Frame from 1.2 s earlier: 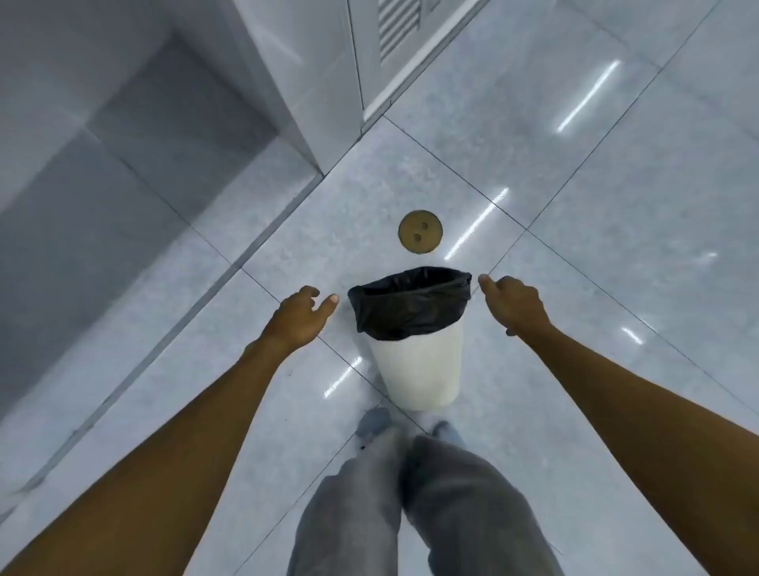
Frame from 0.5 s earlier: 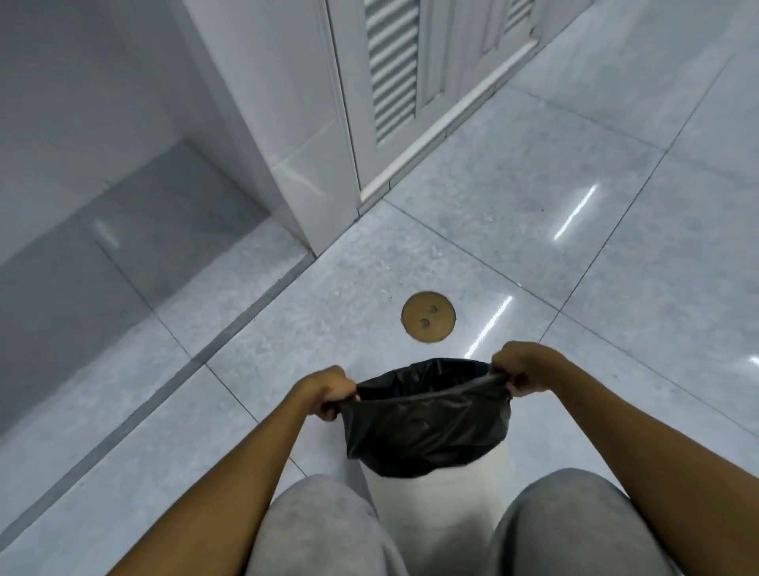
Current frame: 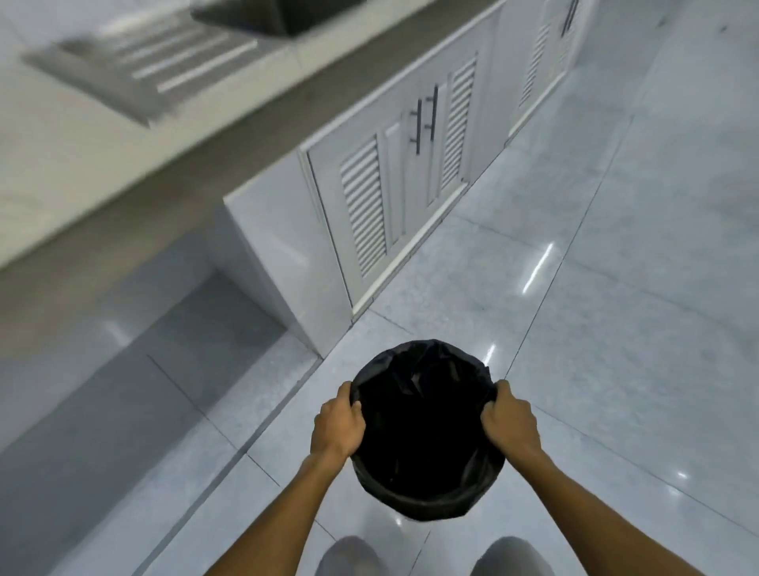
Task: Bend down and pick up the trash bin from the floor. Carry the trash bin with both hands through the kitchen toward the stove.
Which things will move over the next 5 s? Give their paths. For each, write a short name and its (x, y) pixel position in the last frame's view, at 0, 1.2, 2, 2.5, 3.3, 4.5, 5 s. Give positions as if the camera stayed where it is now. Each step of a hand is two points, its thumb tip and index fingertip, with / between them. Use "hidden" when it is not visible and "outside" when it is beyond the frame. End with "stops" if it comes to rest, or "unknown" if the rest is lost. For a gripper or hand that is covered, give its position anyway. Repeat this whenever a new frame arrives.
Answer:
white trash bin with black liner: (426, 430) outside outside outside outside outside outside
left hand: (355, 402)/(353, 390) outside outside outside outside outside outside
right hand: (493, 404)/(494, 403) outside outside outside outside outside outside

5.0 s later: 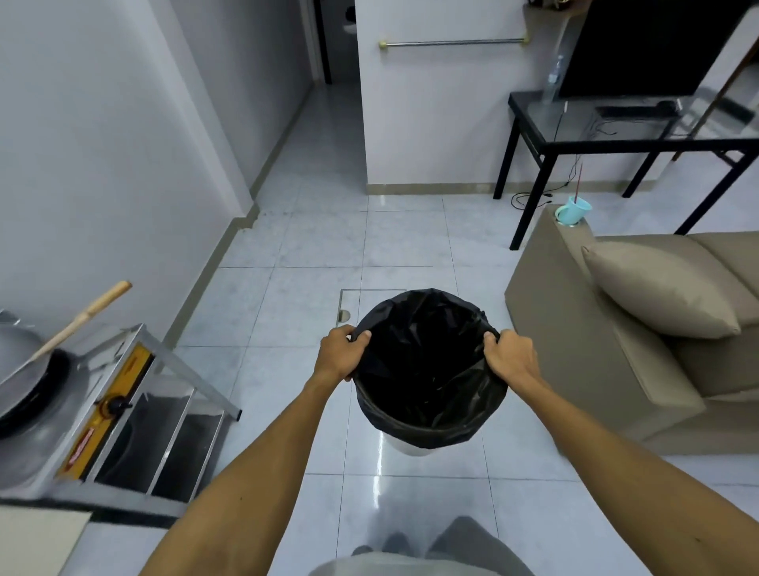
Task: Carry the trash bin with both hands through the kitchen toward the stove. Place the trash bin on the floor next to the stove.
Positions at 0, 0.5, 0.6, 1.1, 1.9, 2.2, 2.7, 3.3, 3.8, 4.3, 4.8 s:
white trash bin with black liner: (427, 371) (420, 251) (412, 231) (326, 219) (244, 235) (243, 265) (252, 319) (246, 340) (247, 339) (215, 340) (202, 340)
left hand: (368, 332)/(364, 341) (370, 230)/(369, 240) (364, 219)/(363, 229) (281, 223)/(284, 231) (214, 247)/(216, 258) (219, 280)/(222, 289) (238, 336)/(237, 346) (230, 360)/(230, 365) (242, 355)/(240, 364) (206, 355)/(202, 365) (189, 356)/(186, 364)
right hand: (491, 334)/(499, 355) (456, 212)/(464, 226) (443, 195)/(451, 207) (336, 185)/(347, 191) (234, 206)/(244, 210) (233, 237)/(242, 239) (249, 294)/(255, 293) (244, 315)/(249, 314) (253, 317)/(253, 322) (218, 315)/(220, 328) (206, 316)/(209, 329)

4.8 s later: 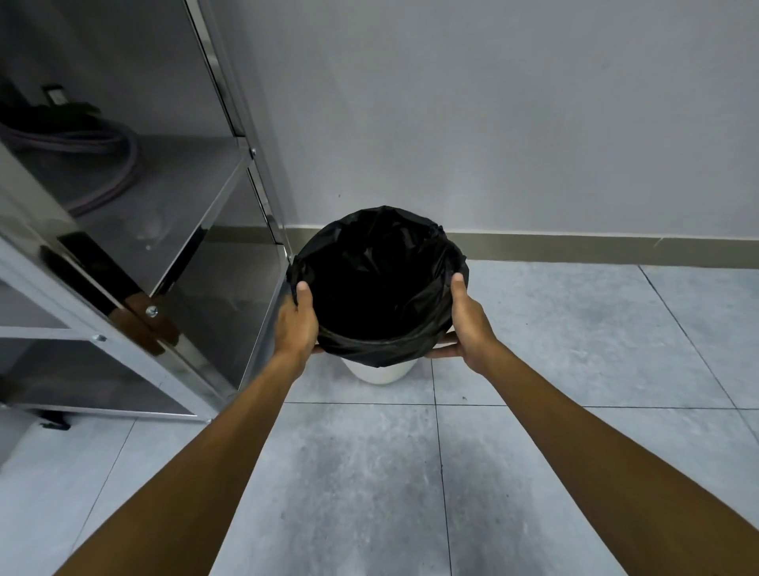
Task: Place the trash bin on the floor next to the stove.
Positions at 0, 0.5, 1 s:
white trash bin with black liner: (378, 293) (380, 277) (383, 273)
left hand: (302, 276)/(306, 282) (305, 257)/(311, 265) (318, 226)/(305, 252)
right hand: (456, 275)/(430, 299) (454, 252)/(430, 278) (480, 220)/(480, 246)

